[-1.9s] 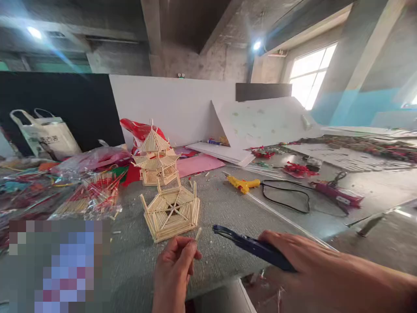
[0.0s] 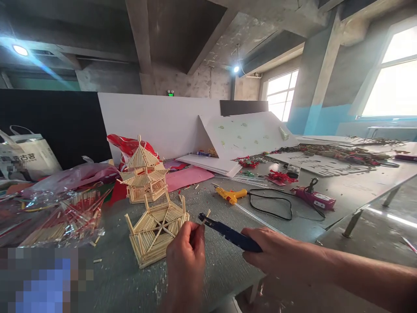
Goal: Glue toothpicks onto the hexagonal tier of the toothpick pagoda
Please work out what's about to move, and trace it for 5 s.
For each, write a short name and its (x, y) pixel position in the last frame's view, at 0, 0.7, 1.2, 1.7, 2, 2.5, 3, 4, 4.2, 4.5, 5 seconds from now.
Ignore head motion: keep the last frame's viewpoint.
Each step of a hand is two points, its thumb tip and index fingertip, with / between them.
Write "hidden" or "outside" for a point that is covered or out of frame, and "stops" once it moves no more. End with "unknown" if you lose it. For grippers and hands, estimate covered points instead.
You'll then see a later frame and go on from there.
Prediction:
blue-handled cutting pliers: (233, 236) (218, 198) (192, 174) (188, 168) (188, 178) (195, 183) stops
short wooden toothpick: (203, 223) hidden hidden hidden (166, 168) (157, 196) (154, 216) (156, 202) (160, 202) hidden hidden
left hand: (221, 227)/(221, 235) (211, 188)/(211, 190) (195, 162)/(190, 163) (195, 160)/(191, 158) (195, 154)/(196, 159) (179, 182)/(181, 183) (178, 206)/(178, 203) (175, 205)/(178, 203) (180, 205)/(185, 204) (174, 208)/(179, 208) (174, 227)/(176, 234)
right hand: (270, 254)/(271, 255) (236, 210)/(248, 212) (207, 181)/(216, 185) (200, 174)/(212, 179) (202, 182)/(213, 185) (204, 171)/(205, 172) (190, 216)/(180, 215) (181, 205)/(182, 210) (185, 204)/(184, 206) (197, 193)/(198, 192) (232, 235)/(232, 242)

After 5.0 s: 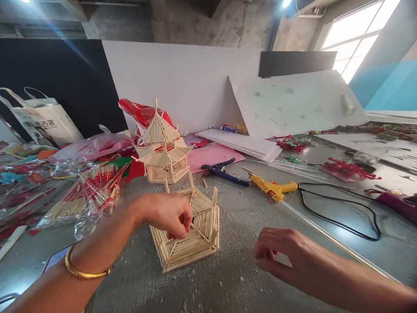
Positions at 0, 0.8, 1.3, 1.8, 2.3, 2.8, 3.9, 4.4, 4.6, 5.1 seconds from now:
short wooden toothpick: hidden hidden hidden hidden hidden hidden hidden (225, 286) (231, 283) (244, 237)
yellow hot glue gun: (272, 189) (272, 189) (272, 189) (272, 189) (272, 189) (272, 189) (272, 189) (272, 189) (272, 189) (274, 159)
left hand: (199, 232)/(203, 240) (202, 236)/(207, 247) (202, 239)/(206, 249) (203, 240)/(206, 250) (203, 241)/(205, 249) (202, 241)/(204, 252) (201, 213)/(197, 218) (265, 307)/(255, 290) (273, 304)/(261, 289) (281, 245)/(276, 244)
right hand: (283, 258)/(283, 266) (278, 259)/(282, 265) (280, 258)/(284, 267) (283, 262)/(286, 269) (283, 261)/(283, 267) (281, 259)/(282, 266) (299, 252)/(291, 251) (255, 168)/(255, 159) (284, 178)/(281, 173) (301, 170)/(293, 169)

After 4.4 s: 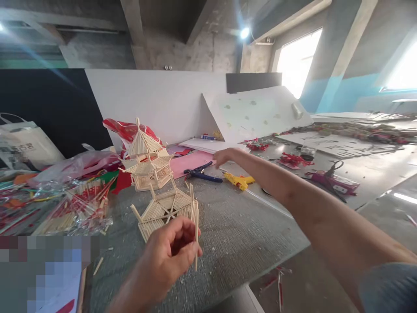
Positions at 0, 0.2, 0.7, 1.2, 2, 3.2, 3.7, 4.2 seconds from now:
short wooden toothpick: (197, 239) (202, 238) (214, 213) (203, 205) (206, 204) (197, 208) (185, 202) (188, 203)
yellow hot glue gun: (238, 181) (238, 181) (239, 159) (248, 173) (246, 190) (247, 188) (243, 200) hidden
left hand: (220, 243)/(217, 240) (226, 242)/(222, 240) (238, 213)/(235, 214) (223, 213)/(222, 214) (221, 212)/(221, 213) (225, 206)/(219, 214) (210, 200)/(208, 208) (208, 201)/(210, 209)
right hand: (230, 168)/(230, 161) (253, 173)/(250, 170) (260, 164)/(257, 165) (278, 180)/(263, 188) (284, 198)/(274, 204) (278, 197)/(264, 204) (279, 214)/(264, 213) unknown

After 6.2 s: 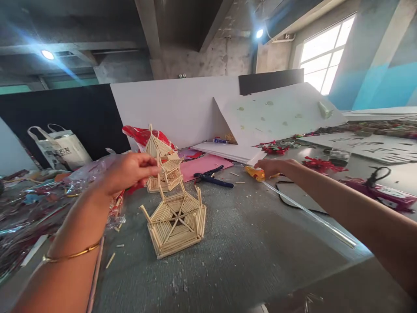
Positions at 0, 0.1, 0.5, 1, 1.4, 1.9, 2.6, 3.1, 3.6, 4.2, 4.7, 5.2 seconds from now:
short wooden toothpick: (158, 170) (165, 180) (190, 223) (187, 223) (188, 226) (188, 228) (188, 231) (187, 232) (187, 233) (183, 234) stops
left hand: (183, 170)/(179, 172) (188, 191)/(185, 193) (199, 219)/(198, 223) (194, 225)/(193, 230) (197, 227)/(195, 233) (196, 229)/(196, 234) (196, 235)/(195, 236) (195, 235)/(195, 238) (195, 234)/(200, 237) stops

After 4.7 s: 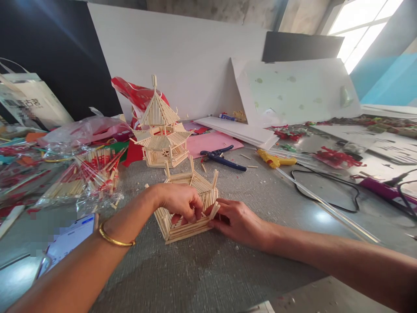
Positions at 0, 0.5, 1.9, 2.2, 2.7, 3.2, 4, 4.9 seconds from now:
left hand: (208, 221)/(216, 226) (208, 221)/(216, 225) (214, 228)/(219, 226) (213, 229)/(217, 227) (215, 234)/(215, 224) (216, 204)/(214, 207) (219, 225)/(221, 221) (227, 222)/(227, 221)
right hand: (231, 221)/(229, 221) (230, 221)/(229, 222) (229, 221)/(228, 221) (231, 220)/(227, 220) (233, 226)/(227, 210) (264, 197)/(268, 202) (255, 241)/(255, 246) (254, 241)/(251, 245)

